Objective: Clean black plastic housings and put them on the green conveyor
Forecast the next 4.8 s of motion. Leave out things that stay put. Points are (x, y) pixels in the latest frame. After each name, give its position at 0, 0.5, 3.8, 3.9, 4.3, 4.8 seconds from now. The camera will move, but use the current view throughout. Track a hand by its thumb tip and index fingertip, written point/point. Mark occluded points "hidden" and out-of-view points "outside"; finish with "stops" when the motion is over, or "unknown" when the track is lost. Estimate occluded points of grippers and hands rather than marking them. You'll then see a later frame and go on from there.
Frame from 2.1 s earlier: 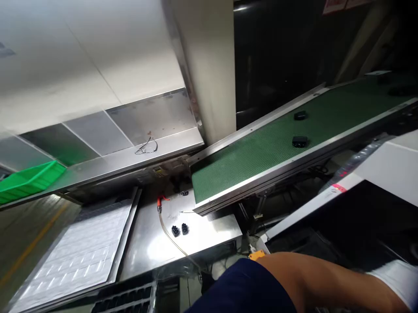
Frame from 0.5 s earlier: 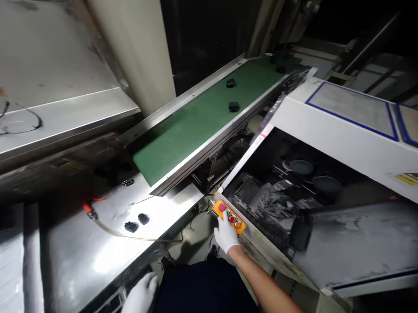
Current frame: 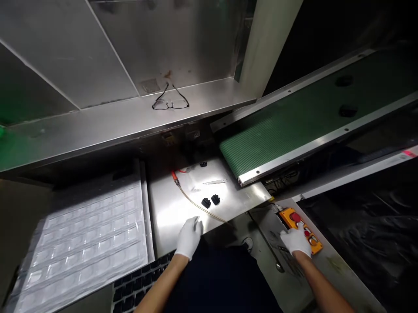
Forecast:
black plastic housing: (206, 203) hidden (180, 234) stops
left hand: (199, 222)/(198, 217) (211, 199)/(208, 197) (176, 214)/(181, 222) (178, 215)/(180, 224) (167, 219)/(178, 224) (166, 218)/(175, 223)
right hand: (286, 228)/(287, 234) (254, 241)/(251, 240) (199, 240)/(181, 249) (205, 242)/(194, 257) (207, 212)/(204, 217) (190, 234)/(189, 243)

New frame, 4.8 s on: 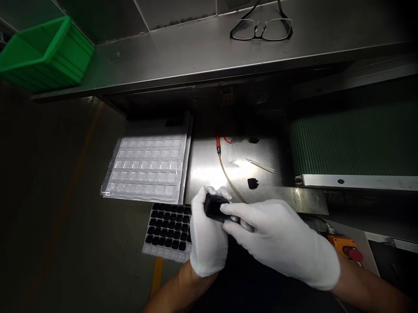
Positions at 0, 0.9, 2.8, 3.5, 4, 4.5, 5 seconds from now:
black plastic housing: (216, 207) (207, 186) (211, 182) stops
black plastic housing: (253, 183) (253, 183) (266, 215) (263, 212) (244, 224) (241, 227) (245, 231)
left hand: (209, 187)/(218, 198) (217, 180)/(216, 186) (280, 228)/(265, 194) (273, 224)/(260, 188) (268, 239)/(261, 201) (242, 221)/(247, 209) (251, 223)/(244, 219)
right hand: (233, 220)/(227, 226) (250, 186)/(257, 176) unknown

